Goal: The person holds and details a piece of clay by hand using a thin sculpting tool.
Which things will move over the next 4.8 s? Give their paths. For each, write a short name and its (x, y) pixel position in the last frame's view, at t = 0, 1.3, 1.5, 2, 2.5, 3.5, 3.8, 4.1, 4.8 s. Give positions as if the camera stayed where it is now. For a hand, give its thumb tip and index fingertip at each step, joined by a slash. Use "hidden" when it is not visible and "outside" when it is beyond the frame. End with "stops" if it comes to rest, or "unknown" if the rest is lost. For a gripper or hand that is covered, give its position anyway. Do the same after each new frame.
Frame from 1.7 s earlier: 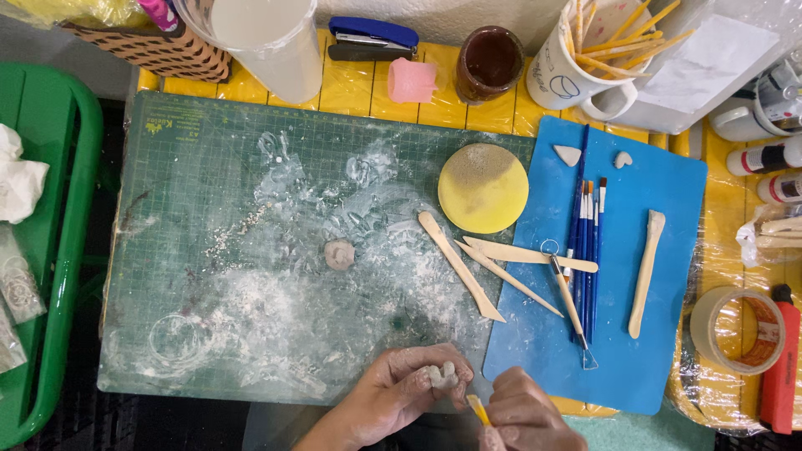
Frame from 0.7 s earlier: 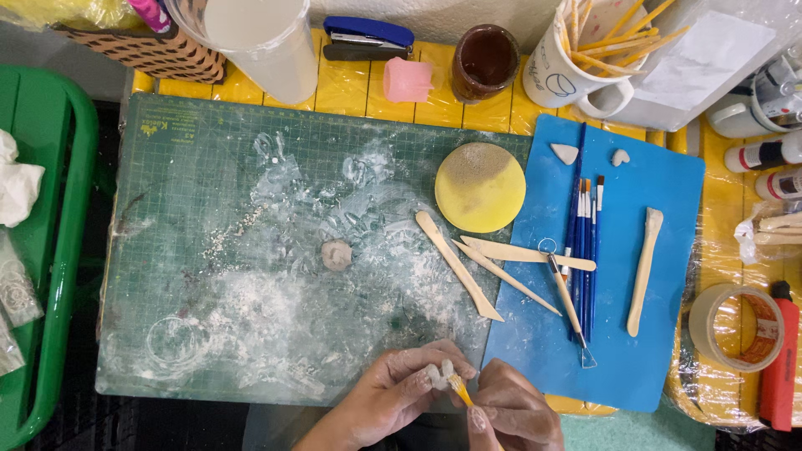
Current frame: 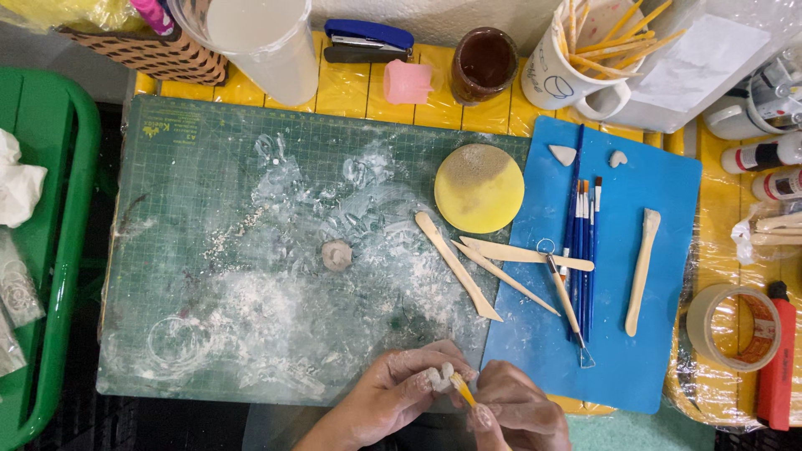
small grey U-shaped clay piece: (440, 376) (434, 354) (435, 348) (439, 344) (450, 335) (442, 338) (438, 340) (429, 333) (436, 334)
thin yellow sculpting tool: (481, 417) (537, 385) (519, 387) (506, 390) (508, 392) (547, 385) (541, 355) (553, 337) (515, 343)
left hand: (433, 377)/(465, 377) (445, 375)/(421, 353) (444, 369)/(420, 350) (442, 367)/(427, 344) (443, 357)/(438, 336) (430, 358)/(427, 324) (428, 362)/(431, 336) (419, 351)/(422, 330) (429, 351)/(436, 328)
right hand: (474, 408)/(495, 414) (528, 432)/(504, 404) (515, 429)/(502, 404) (483, 424)/(488, 415) (472, 386)/(482, 388) (618, 428)/(528, 395) (566, 355)/(528, 358) (547, 344)/(503, 355) (521, 350)/(482, 340)

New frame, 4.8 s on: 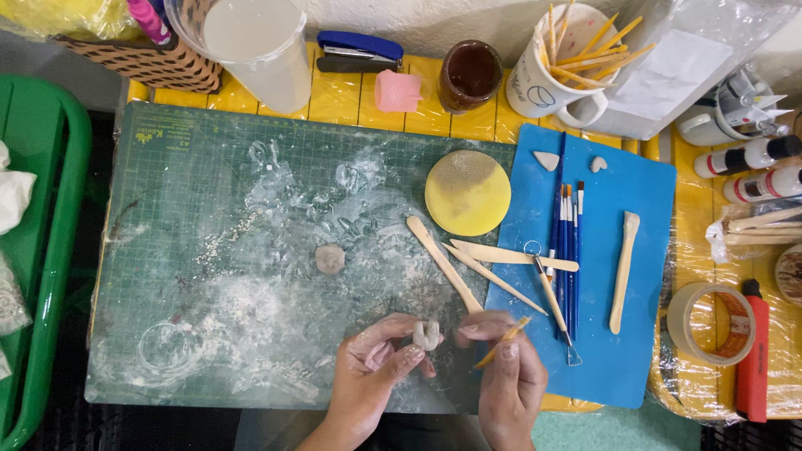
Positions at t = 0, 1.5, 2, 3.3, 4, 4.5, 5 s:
small grey U-shaped clay piece: (426, 336) (434, 342) (431, 342) (443, 349) (443, 351) (444, 349) (438, 347)
thin yellow sculpting tool: (503, 342) (507, 369) (507, 368) (529, 347) (531, 346) (529, 349) (516, 367)
left hand: (420, 352)/(426, 330) (424, 361)/(429, 337) (423, 361)/(427, 337) (430, 364)/(437, 344) (433, 367)/(436, 344) stops
right hand: (508, 348)/(472, 341) (522, 362)/(523, 362) (523, 365)/(522, 361) (548, 338)/(528, 343) (548, 337)/(532, 342) (548, 340)/(530, 345) (527, 350)/(523, 360)

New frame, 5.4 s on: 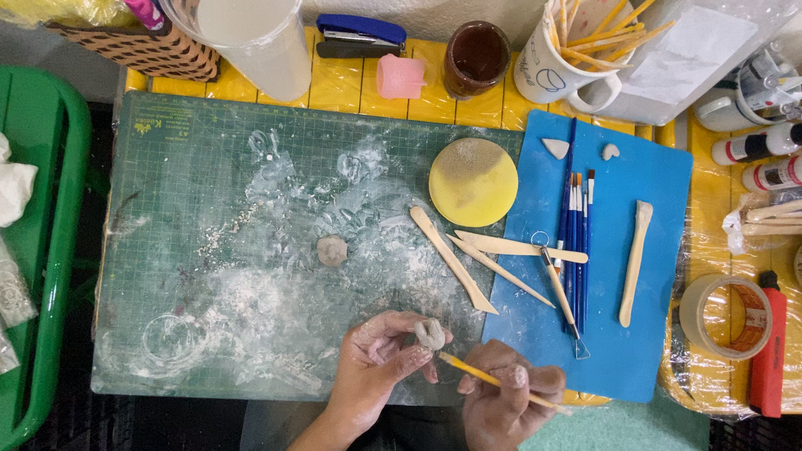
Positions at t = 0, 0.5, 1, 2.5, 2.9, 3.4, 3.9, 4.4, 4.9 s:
thin yellow sculpting tool: (504, 385) (511, 372) (505, 385) (515, 365) (513, 367) (502, 374) (514, 389) (508, 384) (508, 393)
right hand: (516, 365)/(519, 378) (526, 357)/(526, 362) (519, 367)/(519, 375) (531, 347)/(522, 358) (526, 348)/(518, 359) (519, 356)/(512, 367) (531, 374)/(523, 379) (525, 368)/(519, 377) (526, 386)/(520, 384)

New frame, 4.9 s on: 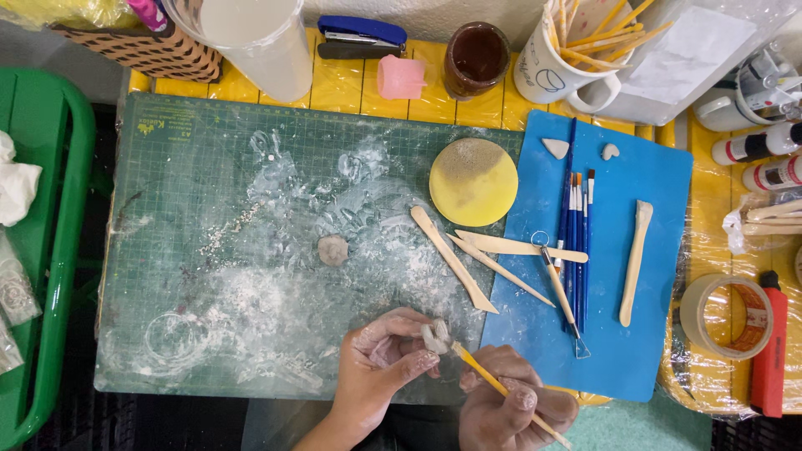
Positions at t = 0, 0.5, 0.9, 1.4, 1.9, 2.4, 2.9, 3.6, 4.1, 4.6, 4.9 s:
small grey U-shaped clay piece: (435, 337) (435, 335) (448, 335) (454, 339) (438, 335) (438, 336) (436, 336) (433, 335) (429, 338) (434, 340) (436, 338)
thin yellow sculpting tool: (510, 395) (498, 398) (534, 363) (531, 371) (497, 400) (487, 404) (489, 406) (476, 401) (486, 406) (476, 399) (477, 413)
left hand: (428, 357)/(426, 336) (428, 352)/(431, 332) (437, 356)/(441, 332) (443, 359)/(444, 333) (429, 351)/(439, 332) (429, 349)/(445, 328) (428, 350)/(438, 327) (423, 349)/(437, 330) (425, 357)/(423, 340) stops
right hand: (527, 388)/(522, 386) (511, 387)/(507, 385) (559, 356)/(538, 351) (526, 352)/(534, 357) (492, 382)/(507, 381) (475, 380)/(482, 386) (483, 390)/(504, 393) (461, 383)/(482, 383) (474, 384)/(499, 387) (460, 381)/(484, 383) (464, 393)/(489, 394)

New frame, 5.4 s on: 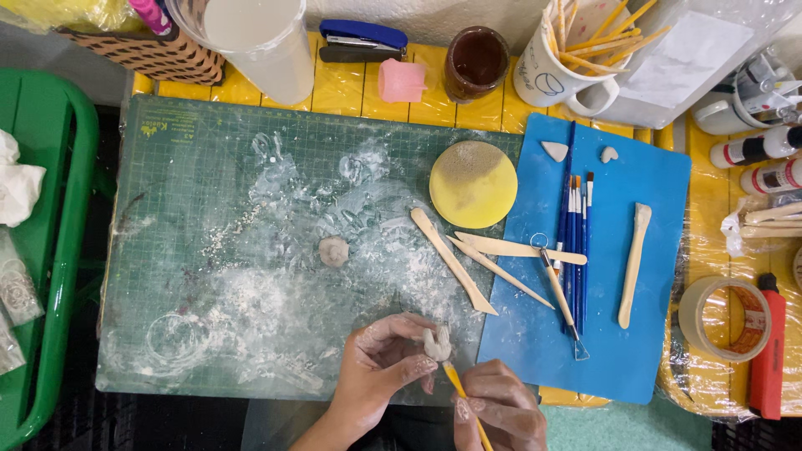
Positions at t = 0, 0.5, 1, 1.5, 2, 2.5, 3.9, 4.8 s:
thin yellow sculpting tool: (475, 417) (475, 417) (485, 409) (527, 384) (531, 396) (521, 398) (523, 396) (517, 393)
left hand: (428, 360)/(426, 343) (429, 360)/(428, 342) (427, 359)/(425, 342) (438, 366)/(433, 343) (444, 367)/(438, 343) (445, 365)/(439, 343) (442, 356)/(436, 333) (437, 358)/(435, 340)
right hand: (457, 397)/(482, 399) (463, 394)/(485, 395) (482, 397)/(504, 397) (522, 394)/(498, 411) (505, 389)/(498, 395) (486, 381)/(489, 395) (490, 377)/(500, 401) (481, 367)/(495, 399)

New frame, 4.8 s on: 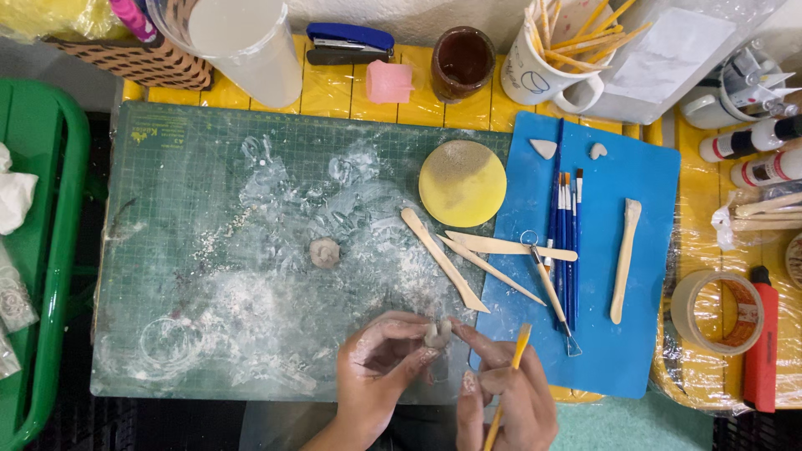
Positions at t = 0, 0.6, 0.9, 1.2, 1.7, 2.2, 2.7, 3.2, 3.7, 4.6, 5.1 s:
small grey U-shaped clay piece: (437, 333) (409, 339) (408, 345) (414, 352) (412, 353) stops
thin yellow sculpting tool: (506, 386) (502, 395) (489, 402) (464, 410) (459, 420) (451, 410) (448, 405) (470, 391) (470, 408) (451, 416) (455, 415)
left hand: (428, 353)/(426, 336) (399, 364)/(400, 331) (403, 368)/(400, 338) (406, 379)/(403, 333) (401, 377)/(404, 342) (398, 377)/(402, 340) (398, 379)/(401, 340) (398, 376)/(401, 338) (396, 378)/(400, 337) (403, 375)/(402, 336) (404, 374)/(403, 337)
right hand: (471, 362)/(485, 392) (495, 391)/(511, 376) (473, 394)/(476, 389) (459, 399)/(470, 389) (448, 412)/(457, 417) (440, 395)/(447, 399) (430, 384)/(441, 382) (450, 372)/(451, 376) (444, 391)/(451, 388) (443, 402)/(450, 394) (452, 401)/(456, 397)

